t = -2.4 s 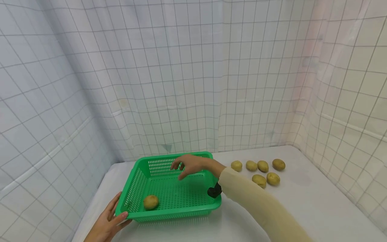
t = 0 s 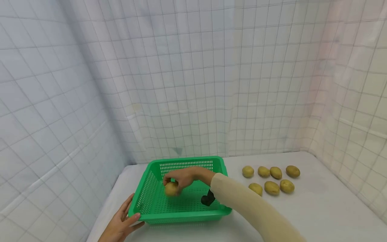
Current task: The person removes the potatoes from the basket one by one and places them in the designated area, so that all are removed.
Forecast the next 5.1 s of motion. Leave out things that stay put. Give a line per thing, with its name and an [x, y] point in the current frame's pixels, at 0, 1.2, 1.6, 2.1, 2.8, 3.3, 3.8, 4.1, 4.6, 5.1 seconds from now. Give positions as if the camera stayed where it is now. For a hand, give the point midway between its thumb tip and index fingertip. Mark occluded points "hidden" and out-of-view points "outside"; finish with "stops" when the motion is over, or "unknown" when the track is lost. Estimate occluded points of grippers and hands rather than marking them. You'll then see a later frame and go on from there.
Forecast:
yellow potato: [172, 189] [200, 177] [214, 175] [231, 171] [251, 171] [270, 172] [292, 174] [301, 179] [303, 188] [303, 187]
right hand: [163, 190] [192, 179] [206, 176] [223, 173] [243, 171] [262, 173] [284, 175] [293, 180] [294, 187] [295, 185]

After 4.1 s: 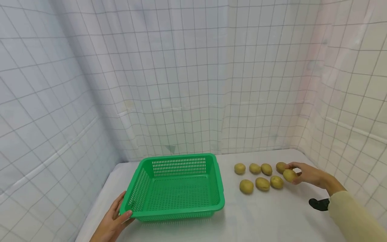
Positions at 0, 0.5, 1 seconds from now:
yellow potato: [290, 175] [291, 184] [291, 183]

